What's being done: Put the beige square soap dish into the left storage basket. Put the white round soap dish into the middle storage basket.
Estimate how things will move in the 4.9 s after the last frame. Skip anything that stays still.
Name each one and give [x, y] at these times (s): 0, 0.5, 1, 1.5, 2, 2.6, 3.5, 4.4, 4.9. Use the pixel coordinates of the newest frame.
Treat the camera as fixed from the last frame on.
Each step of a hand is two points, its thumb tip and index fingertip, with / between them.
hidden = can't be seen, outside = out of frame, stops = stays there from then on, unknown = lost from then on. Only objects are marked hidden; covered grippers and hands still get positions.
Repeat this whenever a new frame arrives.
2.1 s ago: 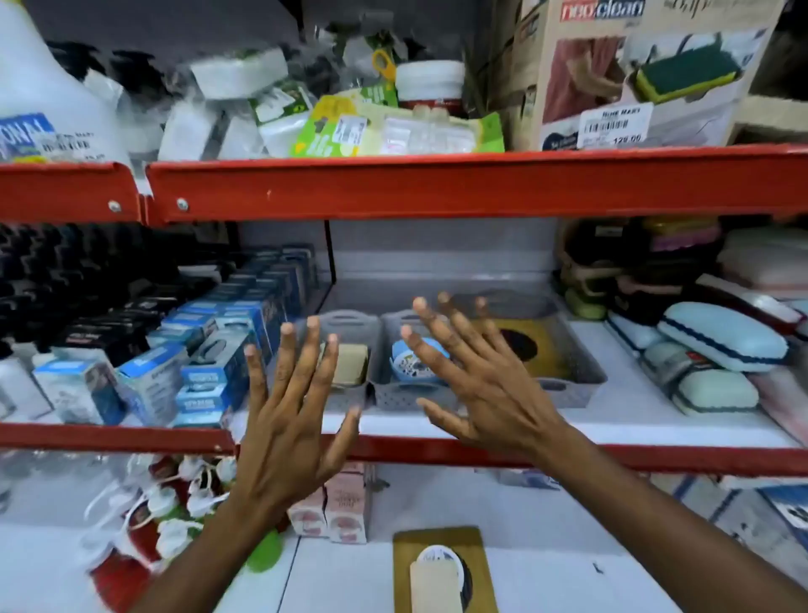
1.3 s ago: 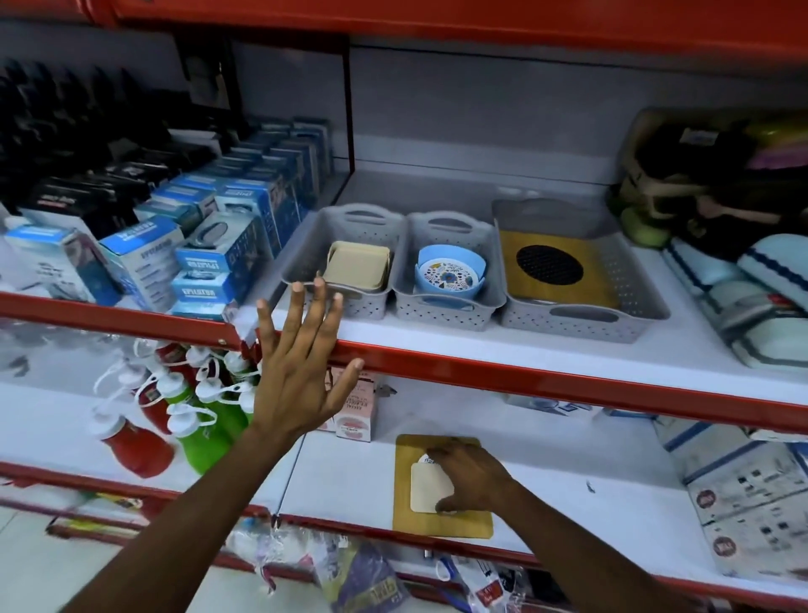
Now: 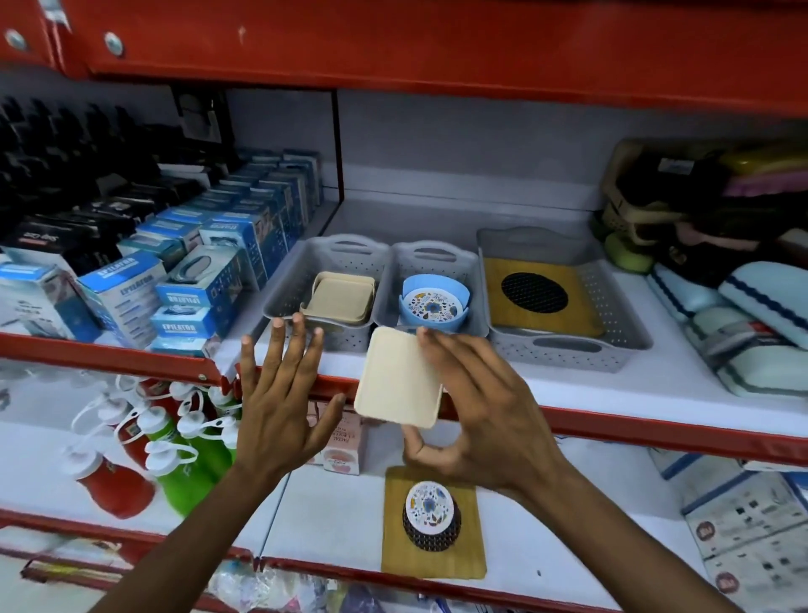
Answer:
beige square soap dish: [400, 377] [391, 295] [335, 291] stops
white round patterned soap dish: [429, 507] [429, 507] [429, 507] [429, 507] [429, 507] [426, 504] [424, 342] [430, 300] [434, 301]
left hand: [341, 389]/[315, 328] [342, 386]/[315, 326] [343, 389]/[317, 326] [341, 386]/[314, 329] [341, 383]/[312, 324] [342, 383]/[313, 324] [342, 390]/[316, 328] [343, 389]/[317, 329] [387, 488]/[374, 421]
right hand: [408, 420]/[428, 333] [388, 336]/[414, 246] [341, 306]/[350, 281] [349, 337]/[352, 244] [435, 503]/[398, 467] [427, 531]/[426, 472] [401, 380]/[446, 307] [427, 296]/[452, 254] [462, 481]/[436, 443]

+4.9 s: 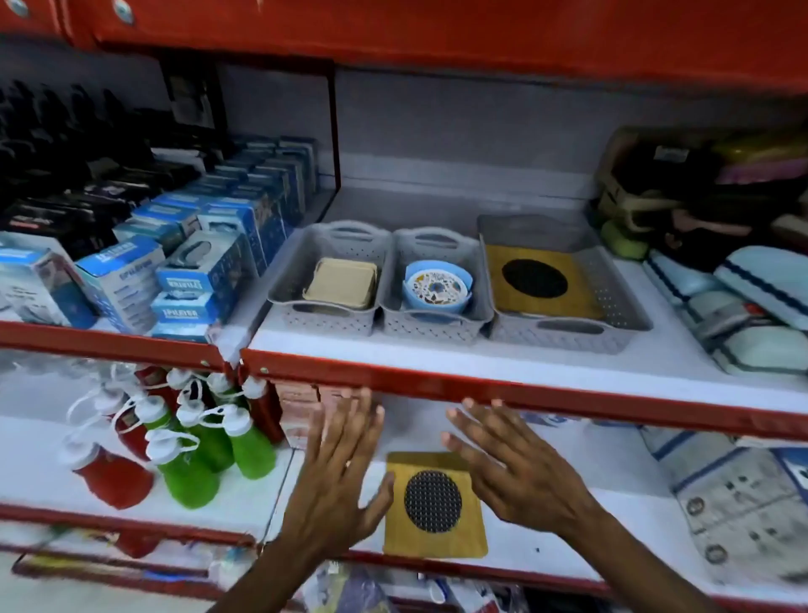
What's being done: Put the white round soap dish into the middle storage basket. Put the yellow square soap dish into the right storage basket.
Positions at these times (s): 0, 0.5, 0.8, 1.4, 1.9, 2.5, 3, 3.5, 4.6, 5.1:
yellow square soap dish with black mesh: [433, 503] [435, 498] [437, 496] [468, 387] [512, 283] [566, 244] [556, 267] [545, 273] stops
left hand: [394, 472]/[380, 406] [408, 513]/[391, 477] [400, 498]/[388, 479] [383, 390]/[374, 344] [437, 295]/[434, 249] [527, 273]/[529, 264] [516, 301]/[522, 276] [491, 259]/[500, 257] [325, 242]/[354, 243] [304, 285]/[337, 284]
right hand: [468, 463]/[443, 426] [463, 509]/[479, 492] [478, 507]/[479, 490] [532, 408]/[550, 389] [537, 355]/[553, 301] [590, 277]/[580, 294] [576, 310]/[569, 292] [576, 296]/[559, 286] [418, 269]/[400, 262] [361, 289]/[378, 308]

